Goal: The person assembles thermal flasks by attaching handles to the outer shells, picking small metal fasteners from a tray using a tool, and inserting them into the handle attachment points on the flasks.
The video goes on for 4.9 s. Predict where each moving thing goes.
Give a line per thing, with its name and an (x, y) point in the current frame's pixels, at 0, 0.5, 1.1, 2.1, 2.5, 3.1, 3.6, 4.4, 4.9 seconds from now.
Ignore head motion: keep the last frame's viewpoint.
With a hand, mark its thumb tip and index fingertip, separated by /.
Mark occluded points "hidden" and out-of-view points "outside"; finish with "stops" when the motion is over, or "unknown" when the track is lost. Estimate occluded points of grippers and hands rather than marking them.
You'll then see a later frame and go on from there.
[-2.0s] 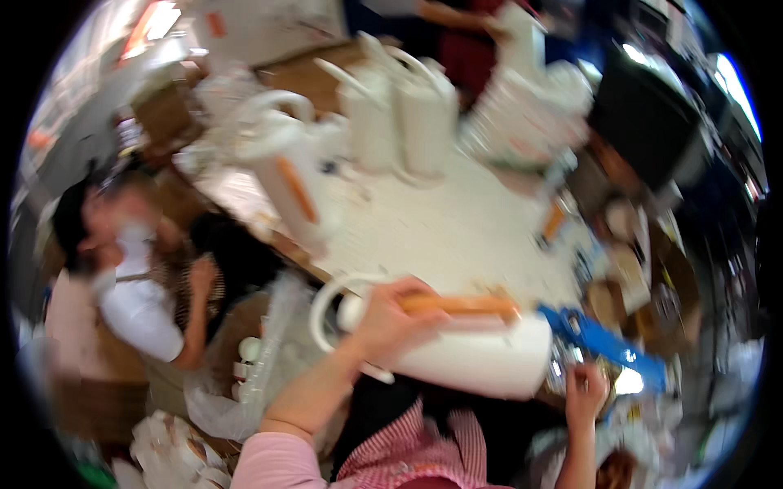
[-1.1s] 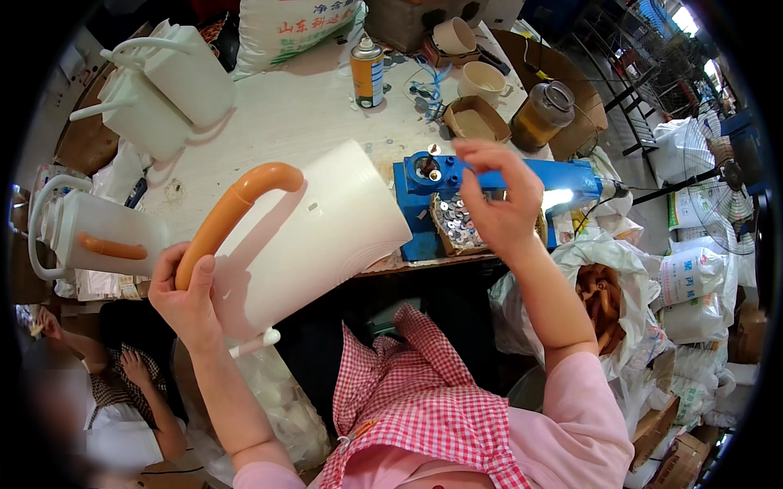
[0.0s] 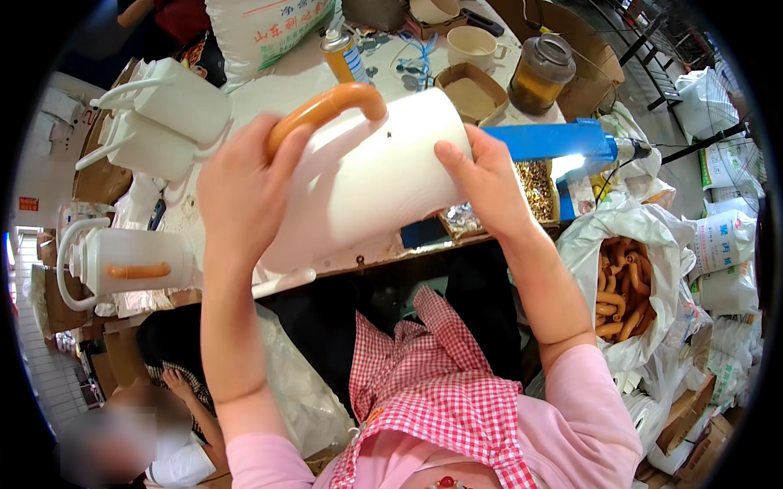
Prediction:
white flask shell with orange handle: (361, 177) (372, 194) (370, 194) (378, 198) (351, 286) (450, 356) (441, 344) (418, 358) (415, 356)
white round flask base: hidden hidden hidden hidden hidden hidden (737, 273) (482, 254) (487, 265)
left hand: (299, 131)/(282, 133) (360, 102)/(339, 107) (367, 129)/(341, 122) (391, 147)/(372, 137) (264, 240)/(258, 234) (436, 370)/(432, 344) (417, 363)/(406, 324) (388, 386)/(376, 356) (403, 389)/(385, 344)
right hand: (436, 140)/(425, 134) (421, 133)/(409, 127) (414, 133)/(405, 121) (441, 145)/(431, 133) (579, 299)/(580, 292) (599, 366)/(606, 365) (718, 313)/(731, 310) (498, 331)/(501, 270) (499, 327)/(500, 274)

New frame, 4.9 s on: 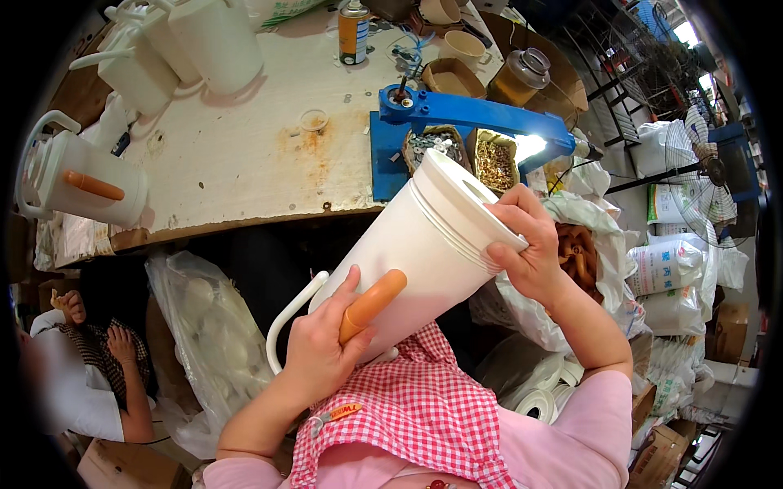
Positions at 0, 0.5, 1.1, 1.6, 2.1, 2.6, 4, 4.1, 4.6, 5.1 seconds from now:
white flask shell with orange handle: (398, 275) (386, 266) (407, 286) (254, 282) (101, 161) (119, 145) stops
white round flask base: (465, 205) (463, 189) (481, 243) (451, 169) (156, 189) (164, 178) stops
white flask shell: (218, 43) (218, 43) (218, 43) (218, 43) (218, 43) (215, 46) (341, 306) (331, 308) (357, 298) (354, 298)
left hand: (371, 330)/(360, 272) (418, 346)/(395, 294) (381, 356)/(384, 322) (236, 329)/(212, 295) (136, 166)/(134, 155) outside (234, 297)/(242, 283) (223, 299)/(232, 285) (279, 285)/(275, 267) (272, 264)/(269, 252)
right hand: (481, 252)/(481, 206) (457, 201)/(468, 196) (444, 160)/(417, 187) (535, 183)/(488, 185) (467, 220)/(442, 232) (429, 247)/(414, 250) (492, 155)/(494, 154) (486, 150)/(489, 149) (493, 167)/(496, 165) (422, 77)/(416, 76)

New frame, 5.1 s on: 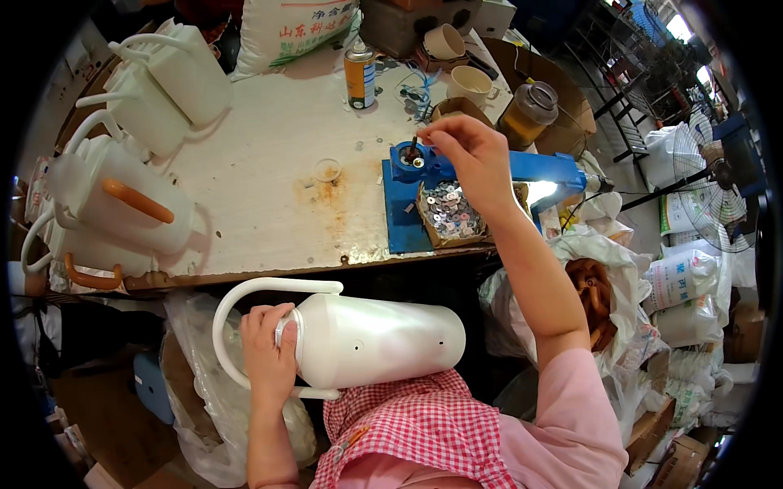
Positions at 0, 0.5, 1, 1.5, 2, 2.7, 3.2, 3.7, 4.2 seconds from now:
white flask shell: (373, 341) (375, 340) (377, 337) (376, 338) (375, 335) (285, 230) (458, 176) (451, 173) (467, 162)
left hand: (294, 323)/(290, 309) (298, 322)/(293, 307) (295, 315)/(291, 300) (295, 316)/(291, 300) (294, 314)/(291, 300) (152, 287)/(167, 269) (329, 158)/(342, 145) (330, 147)/(345, 138) (387, 138)/(381, 109)
right hand: (434, 133)/(428, 131) (425, 142)/(421, 136) (447, 211)/(448, 207) (463, 205)/(462, 196) (433, 145)/(437, 146) (381, 193)/(378, 173) (562, 177)/(557, 165) (555, 174)/(550, 164) (540, 189)/(546, 185)

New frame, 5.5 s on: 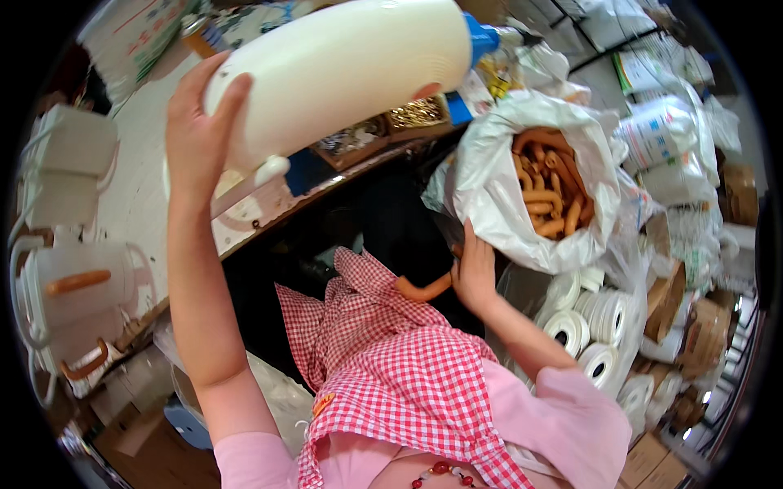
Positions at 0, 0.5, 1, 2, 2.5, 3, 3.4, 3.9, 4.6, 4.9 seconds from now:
white flask shell: (340, 76) (328, 81) (315, 88) (302, 92) (282, 95) (307, 103) (338, 74) (337, 81) (214, 292) (220, 296)
orange curved handle: (431, 289) (461, 230) (352, 40) (265, 38) (263, 43) (255, 47) (327, 17) (293, 2) (159, 278) (173, 280)
left hand: (242, 77)/(224, 58) (264, 87)/(242, 60) (277, 70)/(252, 48) (279, 83)/(250, 55) (274, 88)/(244, 57) (271, 97)/(242, 60) (285, 45)/(276, 24) (279, 25)/(258, 28) (170, 312)/(157, 311) (185, 313)/(169, 311)
right hand: (464, 253)/(463, 221) (430, 213)/(435, 198) (256, 22)/(283, 26) (255, 66)/(269, 27) (256, 73)/(264, 33) (235, 73)/(255, 41) (437, 31)/(423, 34) (489, 49)/(465, 47) (415, 104)/(420, 100) (423, 92)/(433, 88)

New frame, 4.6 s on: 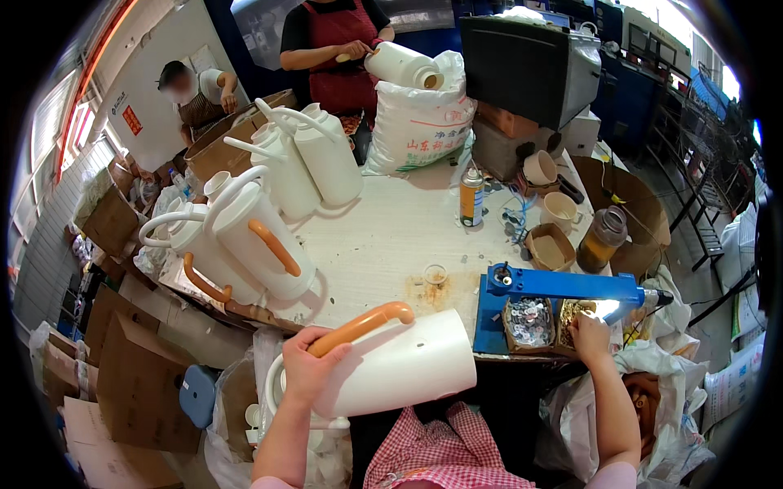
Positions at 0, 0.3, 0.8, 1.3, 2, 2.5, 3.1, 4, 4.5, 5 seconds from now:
white flask shell: (391, 364) (395, 370) (403, 369) (403, 371) (404, 372) (410, 373) (410, 373) (428, 304) (478, 275) (472, 289)
orange curved handle: (362, 324) (371, 334) (371, 334) (365, 340) (360, 338) (367, 341) (369, 344) (378, 252) (453, 221) (484, 223)
left hand: (349, 347)/(337, 337) (360, 358)/(347, 346) (353, 356)/(339, 342) (347, 362)/(330, 347) (342, 358)/(325, 342) (346, 360)/(328, 343) (351, 364)/(336, 345) (349, 276)/(334, 260) (435, 235)/(420, 221) (478, 225)/(466, 214)
right hand: (572, 329)/(577, 328) (582, 323)/(589, 322) (544, 262)/(542, 263) (509, 258)/(507, 262) (500, 267)/(505, 262) (518, 319)/(520, 316) (528, 276)/(529, 273) (483, 304)/(469, 300) (535, 277)/(519, 273) (530, 273)/(512, 275)

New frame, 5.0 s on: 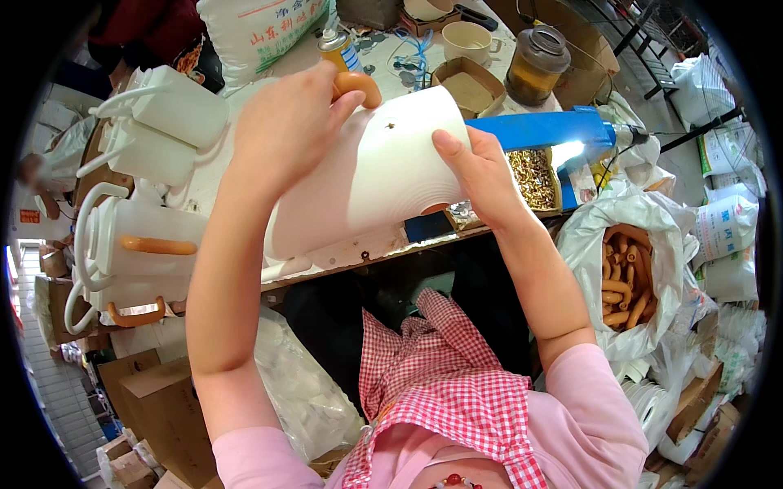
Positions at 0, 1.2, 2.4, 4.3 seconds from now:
white flask shell: (365, 177) (367, 173) (366, 176) (465, 338)
orange curved handle: (349, 83) (348, 107) (355, 108) (431, 339)
left hand: (339, 90)/(319, 83) (361, 113)/(346, 115) (371, 121)/(341, 118) (432, 364)/(426, 324)
right hand: (439, 128)/(416, 136) (418, 129)/(397, 136) (413, 125)/(397, 132) (667, 337)/(681, 332)

